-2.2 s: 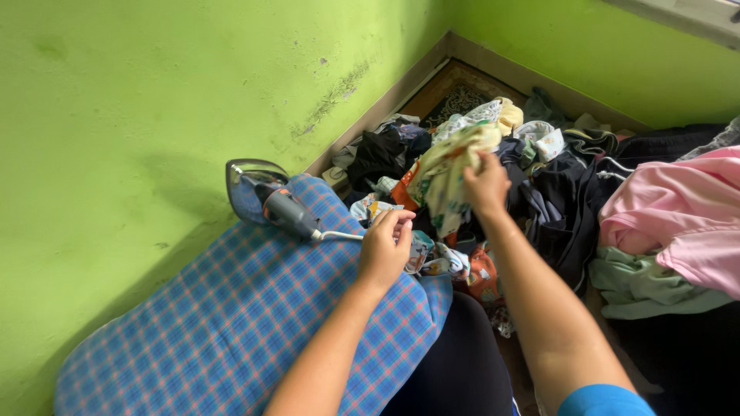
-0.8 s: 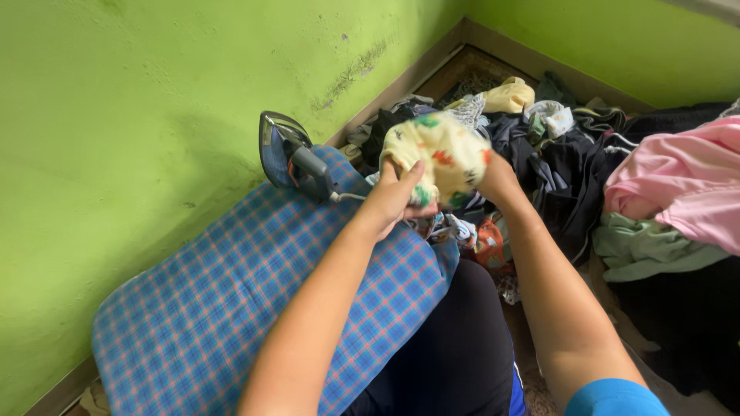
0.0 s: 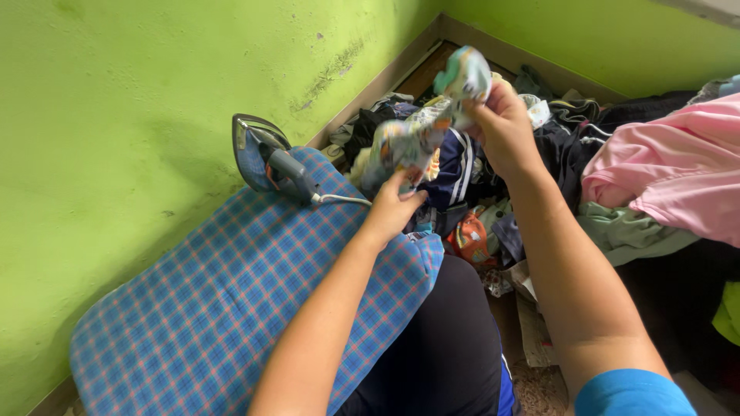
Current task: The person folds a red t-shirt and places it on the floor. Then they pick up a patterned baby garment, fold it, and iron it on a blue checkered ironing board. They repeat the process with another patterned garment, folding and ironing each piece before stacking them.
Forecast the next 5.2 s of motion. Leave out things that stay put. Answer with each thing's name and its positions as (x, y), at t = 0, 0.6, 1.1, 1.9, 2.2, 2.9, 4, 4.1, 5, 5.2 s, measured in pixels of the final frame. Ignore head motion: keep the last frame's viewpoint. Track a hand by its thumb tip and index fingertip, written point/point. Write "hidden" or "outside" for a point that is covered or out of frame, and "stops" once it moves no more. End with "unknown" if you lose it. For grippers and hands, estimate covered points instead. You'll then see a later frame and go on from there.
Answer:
white vehicle-print baby garment with teal cuffs: (422, 125) (426, 158) (405, 161) (364, 214) (364, 214) (364, 214) (445, 186) (449, 197) (468, 208) (468, 208)
orange bus-print baby shirt with white lining: (471, 237) (469, 237) (472, 122) (332, 234) (260, 274) (274, 289) (270, 300) stops
white garment with small grey print: (440, 110) (440, 110) (440, 110) (440, 110) (440, 110) (440, 110) (440, 110) (440, 110) (438, 172) (447, 181)
left hand: (423, 194)/(416, 170) (425, 200)/(426, 188) (435, 192)/(428, 174) (305, 173)/(320, 186) (207, 206)/(192, 221) (326, 231)/(312, 236) (447, 202)/(441, 172) (448, 215)/(442, 187) (443, 201)/(441, 196) (447, 219)/(443, 212)
right hand: (470, 106)/(468, 98) (459, 212)/(468, 201) (508, 66)/(519, 69) (368, 168)/(355, 136) (259, 258)/(252, 240) (351, 188)/(354, 184) (449, 203)/(450, 201) (448, 216)/(449, 211) (433, 186)/(434, 184) (436, 175)/(433, 172)

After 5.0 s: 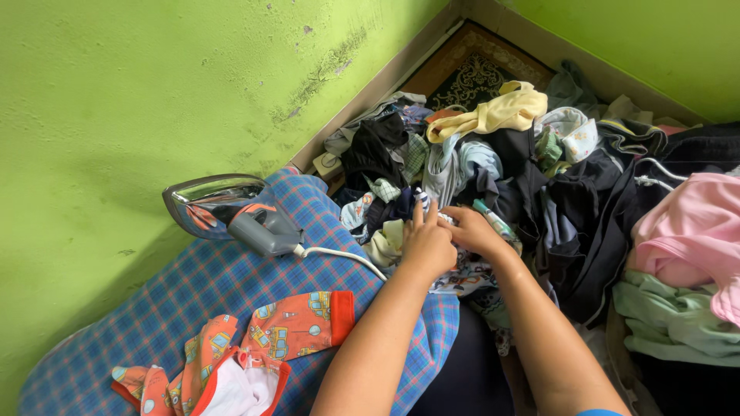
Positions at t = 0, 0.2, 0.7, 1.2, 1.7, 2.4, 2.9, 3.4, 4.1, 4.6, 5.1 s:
orange bus-print baby shirt with white lining: (237, 361) (237, 361) (237, 361) (237, 361) (237, 361) (237, 361) (192, 392) outside outside stops
orange bus-print baby pants: (442, 117) (442, 117) (442, 117) (442, 117) (449, 125) (306, 279) hidden outside outside outside outside
white garment with small grey print: (442, 220) (452, 232) (449, 231) (447, 223) (445, 214) (434, 236) stops
plain pale yellow garment: (504, 111) (504, 111) (504, 111) (522, 123) (505, 146) stops
left hand: (446, 246)/(444, 237) (450, 266)/(446, 254) (450, 269)/(449, 250) (453, 253)/(442, 240) (449, 237)/(433, 214) (417, 220)/(378, 184) (278, 345)/(225, 303) (119, 414)/(105, 397) (111, 383)/(101, 370) outside (144, 342)/(143, 330)
right hand: (437, 223)/(438, 216) (441, 211)/(439, 204) (436, 192)/(447, 174) (470, 175)/(465, 158) (447, 167)/(460, 147) (464, 156)/(431, 132) outside outside outside/(86, 355) (215, 308)/(224, 291) (150, 349)/(149, 320)

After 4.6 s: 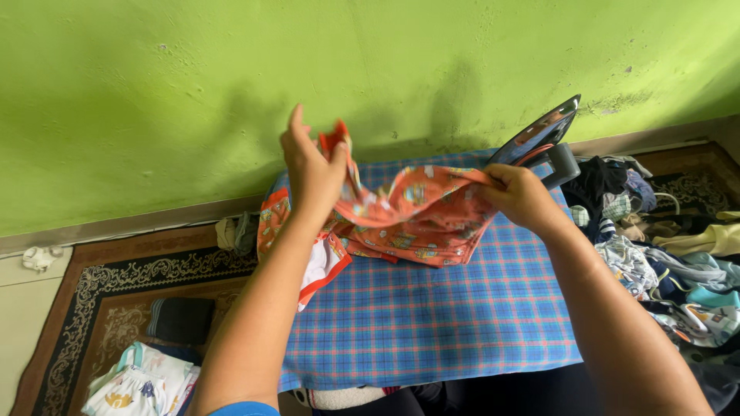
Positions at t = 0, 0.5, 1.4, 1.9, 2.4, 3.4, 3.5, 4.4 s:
orange bus-print baby pants: (416, 214) (437, 225) (452, 152) (470, 107) (461, 133) (401, 224) (399, 227) (407, 218)
left hand: (339, 144)/(300, 111) (445, 180)/(446, 172) (422, 72)/(424, 59) (400, 22)/(384, 11) (373, 59)/(360, 51) (343, 228)/(334, 208) (341, 227)/(329, 206) (379, 242)/(359, 242)
right hand: (474, 194)/(480, 188) (450, 186)/(454, 169) (524, 93)/(519, 70) (578, 52)/(587, 44) (546, 56)/(544, 40) (413, 227)/(413, 221) (421, 220)/(425, 212) (434, 190)/(425, 197)

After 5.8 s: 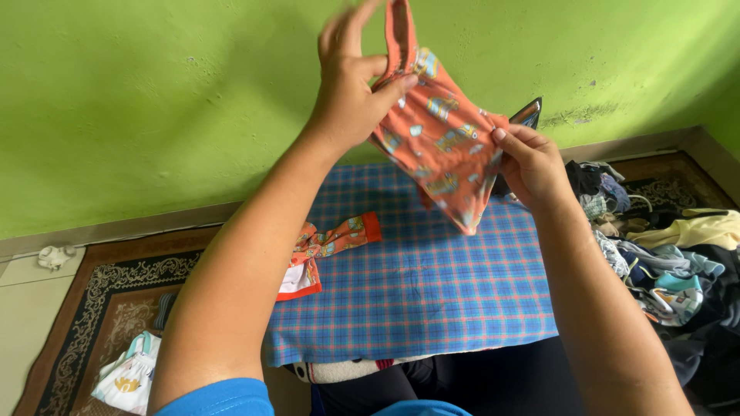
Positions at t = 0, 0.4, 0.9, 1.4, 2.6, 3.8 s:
orange bus-print baby pants: (439, 133) (449, 126) (429, 139) (457, 142) (424, 206) (435, 213)
left hand: (410, 81)/(396, 77) (443, 44)/(399, 47) (464, 41)/(439, 31) (470, 65)/(442, 36) (339, 187)/(337, 184) (428, 193)/(430, 192)
right hand: (502, 131)/(491, 129) (520, 146)/(505, 131) (478, 161)/(459, 156) (517, 148)/(511, 149) (522, 218)/(538, 212) (529, 215)/(548, 208)

